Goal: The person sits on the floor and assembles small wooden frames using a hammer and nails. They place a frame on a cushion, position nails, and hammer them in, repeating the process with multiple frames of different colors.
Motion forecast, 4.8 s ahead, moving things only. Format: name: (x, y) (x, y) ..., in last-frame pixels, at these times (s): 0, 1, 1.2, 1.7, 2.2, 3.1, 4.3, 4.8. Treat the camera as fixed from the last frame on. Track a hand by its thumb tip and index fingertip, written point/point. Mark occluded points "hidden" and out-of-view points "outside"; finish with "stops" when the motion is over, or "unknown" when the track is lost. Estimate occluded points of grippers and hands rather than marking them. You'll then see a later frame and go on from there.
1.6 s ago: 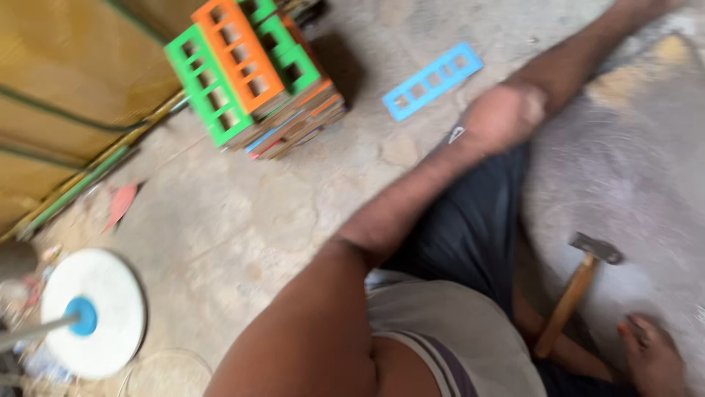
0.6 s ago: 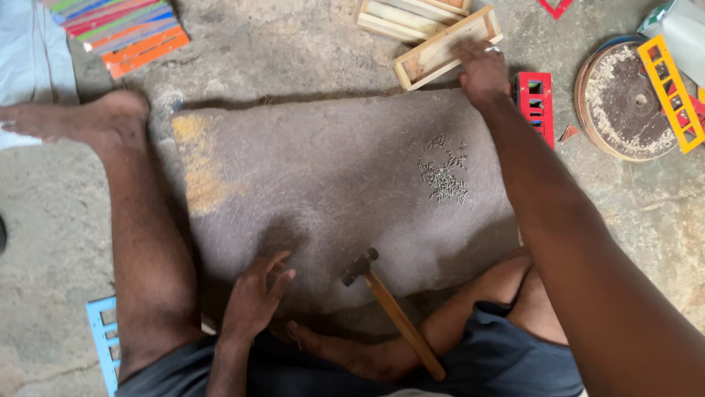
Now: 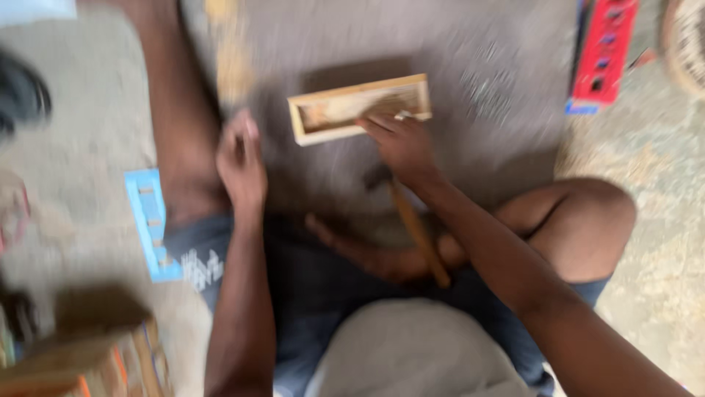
rectangular wooden frame: (359, 109) (335, 143) (334, 141) (336, 138) (329, 142) (329, 156) (319, 165) (324, 160)
red plate with square cutouts: (606, 46) (606, 46) (594, 55) (615, 27) (690, 24) (668, 80) (376, 101) (336, 123)
left hand: (251, 127)/(253, 121) (265, 142)/(254, 131) (273, 146)/(258, 130) (283, 139)/(263, 126) (279, 122)/(260, 107) (276, 128)/(260, 113) (265, 113)/(252, 93) (293, 150)/(291, 109)
right hand: (374, 134)/(361, 121) (550, 99)/(562, 99) (588, 60)/(612, 58) (572, 63)/(605, 56) (628, 57)/(660, 55) (675, 57)/(655, 53) (418, 133)/(408, 100) (372, 141)/(356, 98)

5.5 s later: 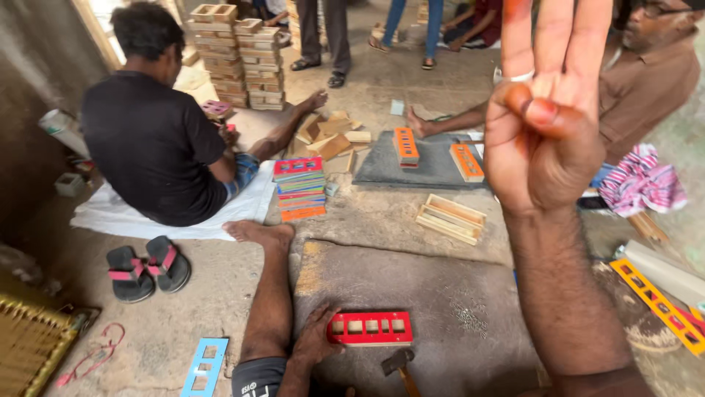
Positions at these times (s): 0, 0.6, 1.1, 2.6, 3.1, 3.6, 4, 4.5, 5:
left hand: (346, 349)/(342, 301) (327, 303)/(313, 291) (330, 307)/(317, 293) (337, 322)/(328, 306) (336, 320)/(327, 303) (335, 319)/(325, 303) (336, 328)/(325, 305) (337, 338)/(345, 307) (328, 316)/(327, 312)
right hand: (525, 116)/(576, 5) (596, 108)/(640, 99) (336, 333)/(339, 291) (462, 240)/(461, 182) (424, 183)/(458, 94) (372, 84)/(378, 73) (382, 292)/(385, 259) (399, 339)/(390, 304) (400, 337)/(393, 315)

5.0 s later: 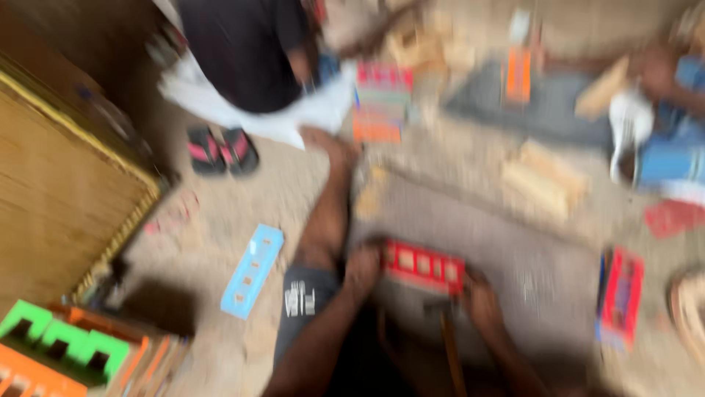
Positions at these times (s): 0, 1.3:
left hand: (383, 247)/(383, 242) (392, 273)/(395, 252)
right hand: (452, 289)/(450, 266) (452, 288)/(459, 278)

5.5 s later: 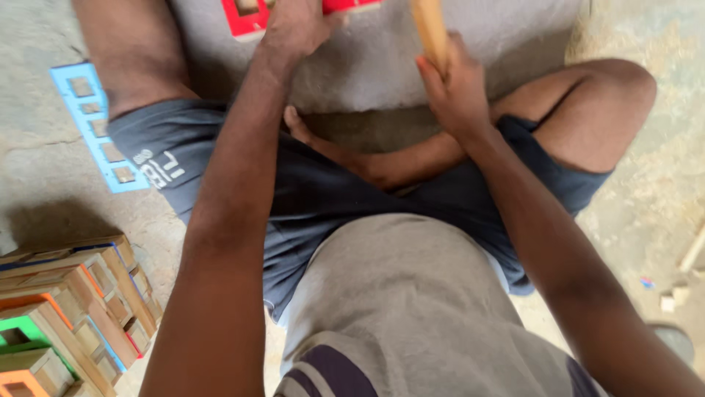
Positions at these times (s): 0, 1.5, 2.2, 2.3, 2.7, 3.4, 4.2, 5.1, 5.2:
hammer with wooden handle: (433, 33) (427, 94) (401, 97) (393, 97) (338, 64) (327, 47) (403, 113) (398, 130) (398, 130)
rectangular wooden frame: (303, 11) outside outside outside outside (334, 6) outside (285, 8) (289, 7)
red plate with square cutouts: (300, 7) outside outside outside outside (300, 12) outside outside outside
left hand: (349, 22)/outside outside (284, 31)/(280, 18) (286, 32)/(281, 20) (289, 32)/(285, 23) (282, 41)/(262, 11) (359, 1)/outside (233, 25)/(225, 35) (235, 30)/(224, 39)
right hand: (420, 57)/(433, 49) (399, 114)/(409, 111) (396, 115)/(405, 122) (391, 116)/(401, 122) (356, 94)/(365, 79) (353, 77)/(363, 60) (382, 116)/(387, 110) outside outside

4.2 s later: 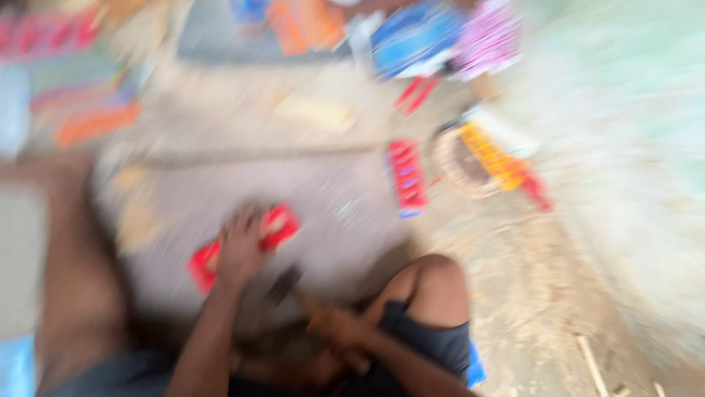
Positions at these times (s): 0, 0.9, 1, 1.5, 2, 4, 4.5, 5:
hammer with wooden handle: (317, 315) (312, 326) (312, 326) (312, 326) (312, 304) (305, 274) (302, 262) (328, 271)
rectangular wooden frame: (246, 251) (221, 264) (223, 264) (223, 266) (223, 264) (210, 271) (216, 272) (224, 265)
red plate with square cutouts: (245, 247) (219, 259) (222, 259) (221, 262) (222, 261) (206, 269) (212, 270) (222, 262)
left hand: (274, 251)/(262, 210) (177, 284)/(168, 292) (178, 286)/(166, 295) (171, 284)/(156, 281) (319, 222)/(320, 215) (258, 260)/(243, 254) (259, 262)/(242, 251) (262, 261)/(250, 247)
right hand: (304, 324)/(307, 319) (252, 241)/(248, 229) (252, 235)/(248, 223) (269, 251)/(276, 230) (291, 314)/(285, 300) (310, 291)/(313, 278) (307, 279)/(312, 265) (329, 295)/(333, 294)

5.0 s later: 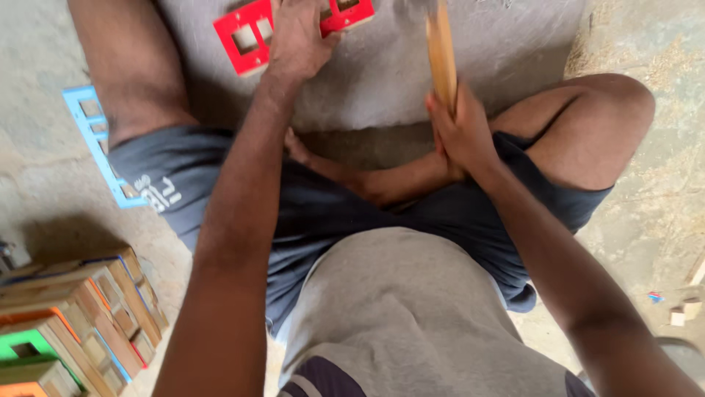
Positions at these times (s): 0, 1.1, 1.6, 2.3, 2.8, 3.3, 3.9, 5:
hammer with wooden handle: (444, 72) (399, 106) (405, 107) (395, 90) (401, 100) (391, 93) (413, 46) (391, 109)
rectangular wooden frame: (294, 28) outside outside outside outside outside outside (252, 18)
red plate with square cutouts: (292, 22) outside outside outside outside outside outside (226, 21)
left hand: (346, 30)/(331, 3) outside outside (256, 31)/(253, 13) (282, 14)/(283, 7) (302, 34)/(304, 26) (305, 44)/outside (243, 5)/outside
right hand: (429, 102)/(433, 102) (393, 125)/(404, 124) (392, 117)/(397, 103) (388, 111)/(397, 94) (397, 122)/(411, 111) (390, 118)/(397, 113) (399, 93)/(404, 78) (395, 121)/(399, 96)

